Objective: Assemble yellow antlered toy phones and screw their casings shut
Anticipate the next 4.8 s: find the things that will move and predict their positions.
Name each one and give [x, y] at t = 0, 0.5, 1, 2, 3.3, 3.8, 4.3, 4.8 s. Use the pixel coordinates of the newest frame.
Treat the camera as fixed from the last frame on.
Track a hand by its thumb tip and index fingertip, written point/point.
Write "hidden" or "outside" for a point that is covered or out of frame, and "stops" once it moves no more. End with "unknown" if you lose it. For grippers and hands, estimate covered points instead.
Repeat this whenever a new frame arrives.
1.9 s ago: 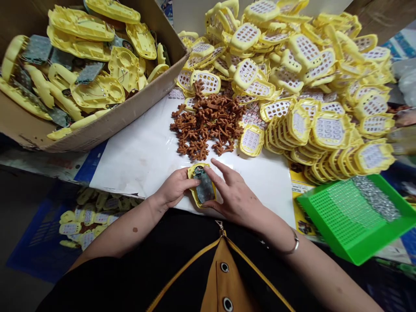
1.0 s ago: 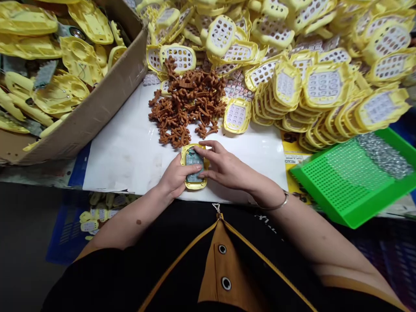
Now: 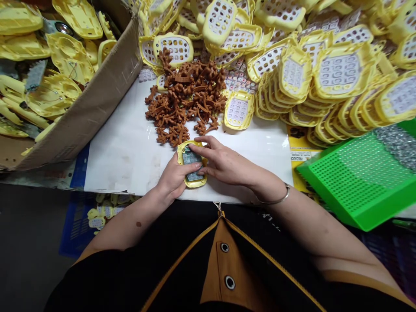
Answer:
yellow phone back shell with circuit board: [192, 164] [192, 165] [192, 165] [310, 176] [338, 186] [364, 184] stops
left hand: [204, 164]/[194, 148] [204, 166]/[195, 150] [203, 167]/[194, 151] [304, 192]/[310, 170] [363, 205]/[344, 177] [400, 202]/[370, 176] [402, 201]/[372, 175] [400, 202]/[378, 178]
right hand: [200, 169]/[186, 147] [199, 171]/[188, 146] [197, 172]/[187, 147] [351, 181]/[341, 177] outside outside outside unknown

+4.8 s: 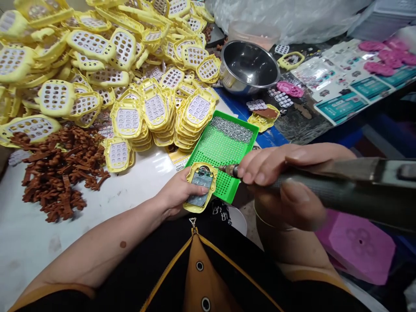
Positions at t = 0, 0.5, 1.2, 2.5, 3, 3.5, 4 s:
electric screwdriver: [338, 189] hidden hidden hidden [337, 158] [312, 159] hidden
right hand: [285, 184]/[292, 165] [243, 186]/[247, 164] [239, 205]/[249, 179] [215, 204]/[215, 193] [248, 158]/[254, 147] [244, 158]/[249, 147] unknown

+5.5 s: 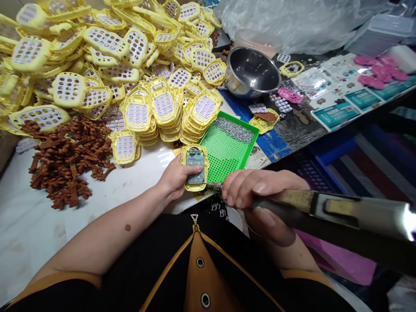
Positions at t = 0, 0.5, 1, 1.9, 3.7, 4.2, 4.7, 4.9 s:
yellow phone back shell with circuit board: [195, 168] [195, 168] [195, 167] [194, 169] [85, 246] [74, 253] [79, 245] [85, 231]
electric screwdriver: [332, 216] [317, 222] [325, 181] [305, 141] hidden hidden hidden hidden
left hand: [207, 169]/[199, 156] [207, 168]/[198, 157] [207, 169]/[201, 157] [204, 173]/[202, 159] [85, 249]/[87, 228] [60, 245]/[71, 237] [75, 234]/[79, 230] [84, 223]/[88, 217]
right hand: [254, 215]/[259, 193] [229, 207]/[234, 203] [246, 195]/[245, 181] [237, 174]/[235, 162] unknown

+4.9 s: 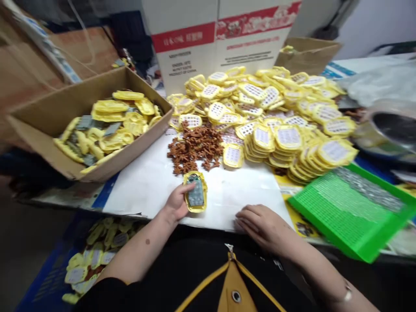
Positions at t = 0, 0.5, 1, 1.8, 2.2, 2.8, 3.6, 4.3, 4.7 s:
yellow phone back shell with circuit board: [195, 192] [200, 191] [200, 192] [204, 191] [206, 193] [209, 198] [213, 191] [212, 197] [211, 200]
brown plastic antler: hidden hidden hidden [210, 163] [210, 163] [218, 169] [218, 169] [218, 172] [215, 178]
left hand: [197, 185]/[201, 183] [203, 185]/[205, 182] [204, 186]/[205, 183] [211, 185]/[210, 181] [213, 187]/[212, 184] [217, 192]/[214, 187] [217, 185]/[216, 180] [221, 192]/[217, 187] [220, 196]/[219, 192]
right hand: [242, 222]/[238, 222] [230, 166]/[229, 165] [226, 167]/[226, 170] [246, 174]/[244, 175] [219, 164]/[222, 165] [226, 171]/[225, 170] [225, 178]/[219, 177] [227, 178]/[222, 180] [225, 181]/[221, 181]

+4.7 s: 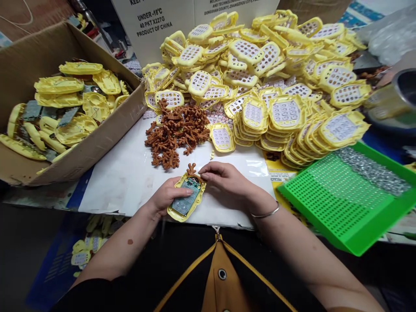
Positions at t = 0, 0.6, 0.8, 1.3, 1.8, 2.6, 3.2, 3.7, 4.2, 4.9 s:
yellow phone back shell with circuit board: [187, 197] [190, 201] [188, 205] [190, 204] [187, 198] [181, 185] [177, 198] [188, 194] [183, 177] [203, 175]
yellow phone front shell with keypad: [222, 137] [222, 137] [222, 137] [222, 137] [222, 137] [223, 140] [207, 186] [214, 186] [212, 179] [206, 178]
brown plastic antler: [192, 171] [200, 177] [199, 176] [196, 173] [193, 171] [176, 160] [178, 163] [189, 158] [181, 151] [212, 153]
brown plastic antler: hidden hidden hidden hidden hidden [193, 160] [197, 168] [207, 168] [189, 151] [213, 162]
left hand: [195, 193]/[197, 186] [203, 199]/[200, 195] [203, 202]/[200, 196] [202, 204]/[200, 198] [196, 194]/[198, 187] [186, 180]/[188, 172] [184, 191]/[189, 182] [193, 188]/[199, 178] [178, 158]/[190, 156] [207, 175]/[208, 155]
right hand: [202, 174]/[199, 173] [201, 178]/[200, 178] [200, 181]/[199, 182] [200, 181]/[202, 179] [199, 175]/[200, 177] [221, 154]/[223, 156] [225, 209]/[226, 184] [223, 196]/[207, 177] [210, 189]/[202, 180] [195, 197]/[195, 178]

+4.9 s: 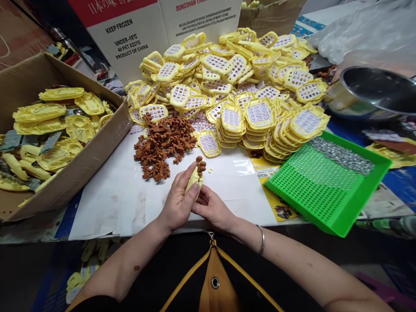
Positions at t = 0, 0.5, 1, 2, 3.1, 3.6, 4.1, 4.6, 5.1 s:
yellow phone back shell with circuit board: [192, 183] [191, 186] [191, 186] [192, 201] [199, 189] [203, 191] [207, 190] [203, 190] [200, 184]
yellow phone front shell with keypad: [198, 185] [197, 189] [197, 190] [197, 203] [200, 190] [203, 185] [209, 184] [202, 185] [198, 177]
brown plastic antler: [199, 161] [193, 161] [193, 162] [171, 180] [187, 174] [205, 182] hidden hidden hidden
brown plastic antler: [201, 169] [196, 167] [196, 168] [186, 179] [209, 173] [222, 181] [221, 181] [217, 182] [215, 178]
left hand: [196, 183]/[195, 163] [193, 185]/[192, 164] [193, 188]/[193, 164] [188, 191]/[188, 181] [198, 190]/[196, 180] [203, 197]/[206, 181] [207, 194]/[216, 183] [205, 193]/[208, 184] [203, 188]/[207, 181]
right hand: [188, 207]/[186, 187] [190, 209]/[183, 187] [191, 211]/[182, 190] [193, 216]/[188, 199] [205, 190]/[202, 183] [206, 191]/[208, 174] [208, 189]/[211, 184] [208, 184]/[208, 180] [204, 183]/[207, 177]

